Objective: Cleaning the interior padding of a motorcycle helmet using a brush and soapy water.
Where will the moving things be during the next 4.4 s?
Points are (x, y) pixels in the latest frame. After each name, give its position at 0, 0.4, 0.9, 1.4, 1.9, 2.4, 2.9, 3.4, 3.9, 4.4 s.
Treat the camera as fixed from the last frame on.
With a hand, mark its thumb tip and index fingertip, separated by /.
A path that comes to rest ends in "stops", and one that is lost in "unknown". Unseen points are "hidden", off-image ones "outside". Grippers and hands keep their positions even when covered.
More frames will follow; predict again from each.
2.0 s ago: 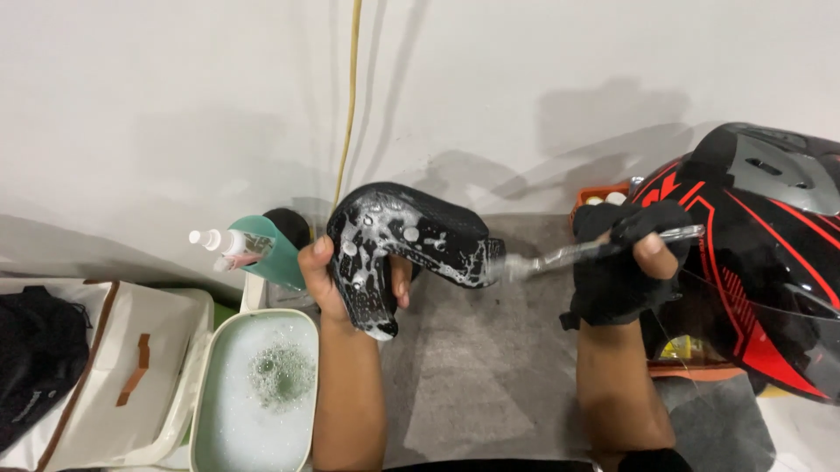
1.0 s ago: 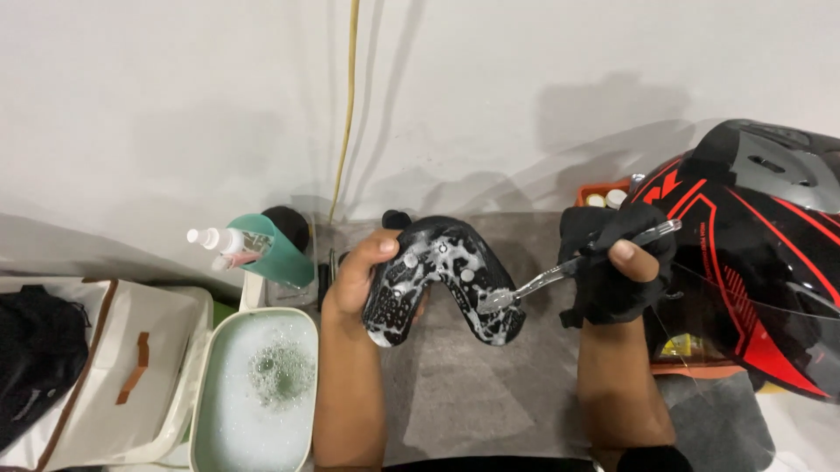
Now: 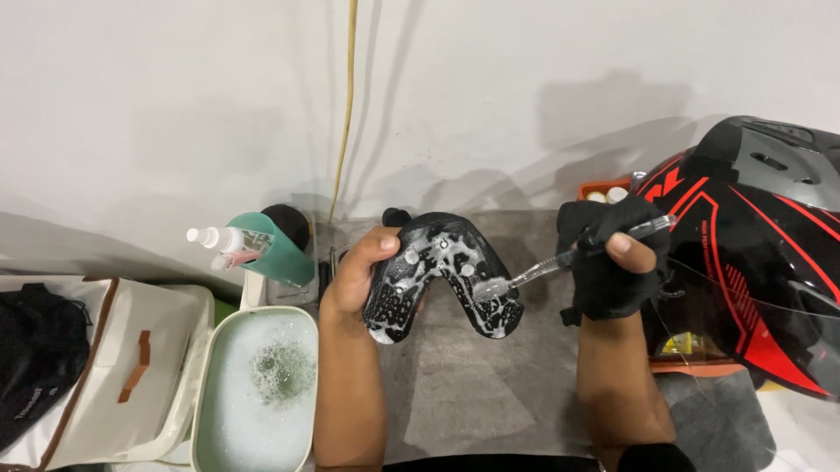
black V-shaped helmet cheek pad: (442, 250) (445, 255) (449, 267) (409, 226) (452, 220) (471, 226) (475, 230) (463, 219) (452, 210) (443, 202)
clear plastic toothbrush: (574, 257) (569, 249) (573, 253) (589, 236) (598, 216) (552, 241) (546, 257) (540, 236) (530, 260) (526, 258)
left hand: (394, 248)/(417, 268) (402, 251)/(420, 271) (412, 264)/(427, 281) (348, 240)/(421, 229) (421, 279)/(475, 225) (429, 236)/(469, 210) (435, 231)/(470, 203) (423, 216)/(473, 206) (403, 206)/(457, 200) (396, 204)/(450, 196)
right hand: (629, 234)/(630, 232) (627, 235)/(628, 233) (618, 236)/(622, 234) (646, 236)/(630, 232) (654, 214)/(633, 209) (622, 221)/(601, 215) (599, 226)/(575, 222) (572, 254)/(550, 244) (560, 251)/(539, 239) (554, 256)/(536, 250)

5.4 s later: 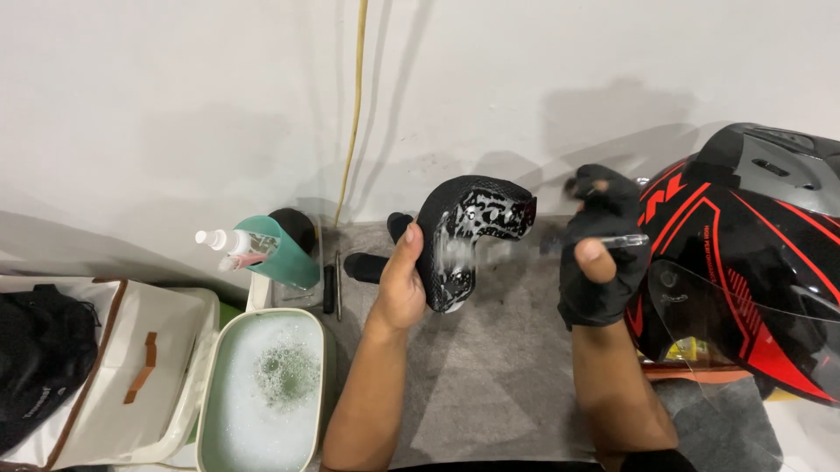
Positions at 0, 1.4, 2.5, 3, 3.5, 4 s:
black V-shaped helmet cheek pad: (459, 220) (443, 211) (433, 196) (440, 195) (436, 196) (426, 198)
clear plastic toothbrush: (547, 246) (541, 258) (528, 274) (521, 256) (516, 255) (513, 248)
left hand: (422, 223)/(464, 195) (378, 210)/(451, 228) (369, 200)/(442, 220) (381, 197)/(446, 220) (376, 196)/(440, 217) (371, 202)/(435, 221)
right hand: (579, 241)/(572, 222) (574, 247)/(562, 247) (553, 258)/(550, 255) (544, 232)/(545, 214) (536, 236)/(544, 221) (541, 243)/(538, 241)

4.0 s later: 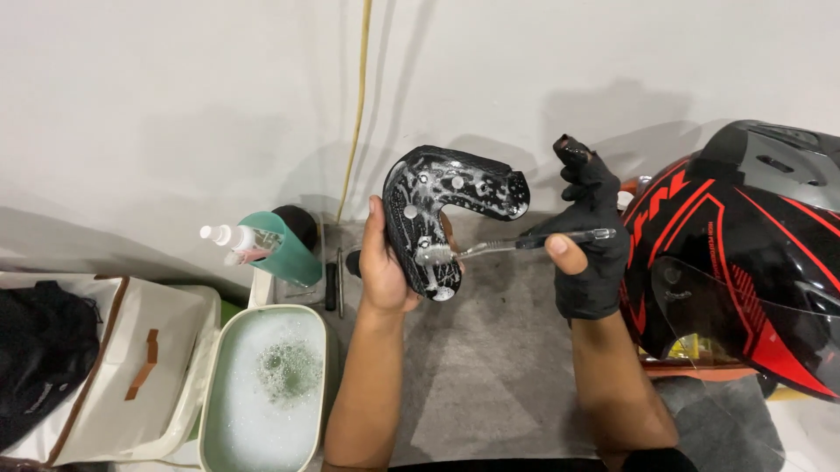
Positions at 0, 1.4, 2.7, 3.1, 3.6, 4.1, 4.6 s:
black V-shaped helmet cheek pad: (429, 194) (418, 195) (446, 200) (455, 207) (458, 212) (463, 214) (471, 219)
clear plastic toothbrush: (516, 244) (527, 264) (521, 241) (527, 243) (524, 235) (524, 224) (533, 233)
left hand: (375, 198)/(439, 217) (354, 205)/(434, 215) (392, 197)/(449, 206) (404, 203)/(457, 201) (405, 204)/(460, 202) (415, 205)/(467, 205) (420, 207)/(471, 210)
right hand: (545, 239)/(542, 237) (552, 243)/(540, 240) (546, 231)/(547, 218) (557, 218)/(555, 195) (560, 222)/(551, 214) (563, 232)/(549, 230) (570, 222)/(556, 224)

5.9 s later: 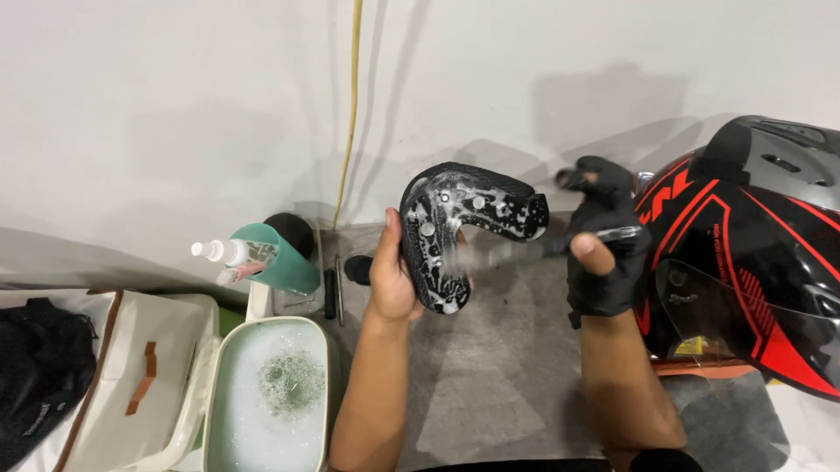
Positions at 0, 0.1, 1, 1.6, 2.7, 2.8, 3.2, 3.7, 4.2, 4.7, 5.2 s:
black V-shaped helmet cheek pad: (448, 211) (448, 211) (471, 204) (438, 190) (412, 216) (419, 213) (456, 223) (455, 227) (460, 227) (466, 237) (461, 231)
clear plastic toothbrush: (542, 248) (541, 244) hidden hidden (569, 201) (570, 196) (556, 227) (537, 240) (534, 221) (549, 238) (541, 225)
left hand: (387, 210)/(457, 224) (387, 210)/(458, 218) (460, 206)/(474, 190) (405, 226)/(452, 200) (360, 229)/(443, 217) (378, 231)/(448, 199) (411, 243)/(474, 188) (396, 214)/(490, 218) (407, 215)/(490, 223) (420, 199)/(500, 202) (417, 196)/(491, 196)
right hand: (575, 241)/(572, 223) (585, 234)/(592, 203) (297, 407)/(317, 394) (297, 412)/(322, 401) (612, 222)/(593, 200) (607, 215)/(588, 195) (583, 222)/(580, 234) (551, 225)/(571, 223) (546, 223)/(563, 220) (553, 219)/(573, 217) (551, 217)/(574, 213)

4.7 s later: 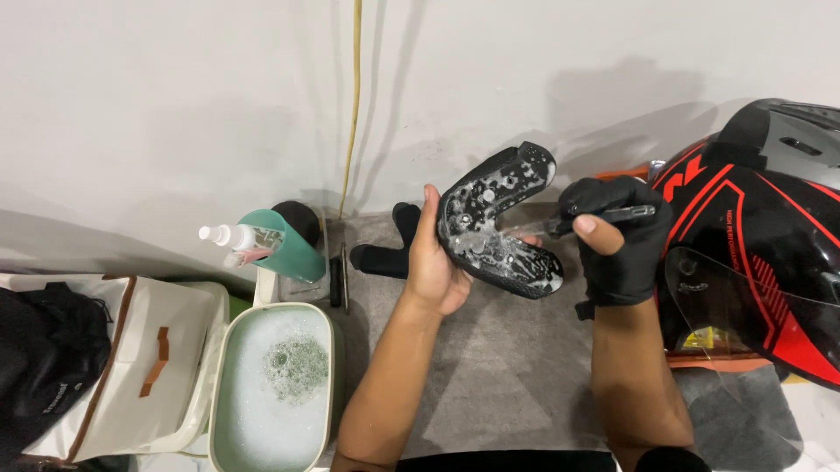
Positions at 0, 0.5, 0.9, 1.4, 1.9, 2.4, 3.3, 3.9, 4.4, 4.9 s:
black V-shaped helmet cheek pad: (474, 226) (470, 220) (477, 223) (482, 224) (479, 224) (481, 226) (459, 216) (449, 213) (452, 212) (463, 217)
clear plastic toothbrush: (559, 227) (552, 213) (553, 211) (555, 226) (555, 199) (566, 211) (569, 224) (563, 224) (555, 220) (561, 213)
left hand: (428, 187)/(509, 190) (425, 184)/(500, 184) (440, 185)/(507, 193) (440, 183)/(506, 200) (440, 186)/(508, 194) (451, 194)/(503, 195) (418, 193)/(483, 178) (409, 193)/(473, 171) (408, 193)/(478, 174) (422, 189)/(485, 187)
right hand: (564, 208)/(585, 206) (561, 205)/(585, 201) (558, 208)/(586, 203) (564, 200)/(584, 199) (568, 193)/(592, 194) (578, 201)/(598, 200) (573, 209)/(595, 209) (578, 206)/(592, 208) (571, 205)/(594, 211) (577, 191)/(598, 195)

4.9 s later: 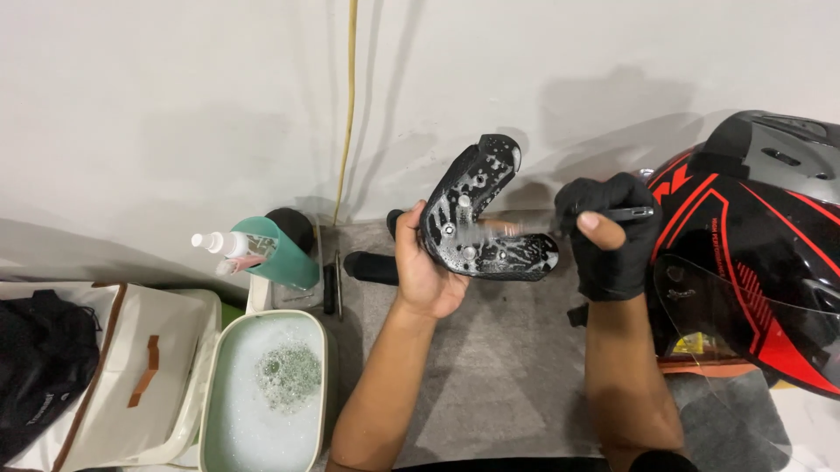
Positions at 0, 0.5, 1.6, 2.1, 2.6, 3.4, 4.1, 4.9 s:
clear plastic toothbrush: (555, 223) (555, 212) (543, 214) (535, 221) (554, 203) (568, 206) (555, 216) (573, 185)
left hand: (418, 198)/(480, 197) (429, 200)/(484, 193) (437, 192)/(488, 189) (424, 190)/(481, 188) (416, 208)/(475, 186) (419, 204)/(487, 200) (422, 206)/(488, 194) (426, 212)/(487, 191)
right hand: (571, 202)/(591, 206) (568, 202)/(584, 203) (553, 209)/(566, 201) (549, 211)/(563, 204) (581, 195)/(588, 193) (590, 197)/(598, 202) (586, 193)/(595, 205) (600, 187)/(596, 201)

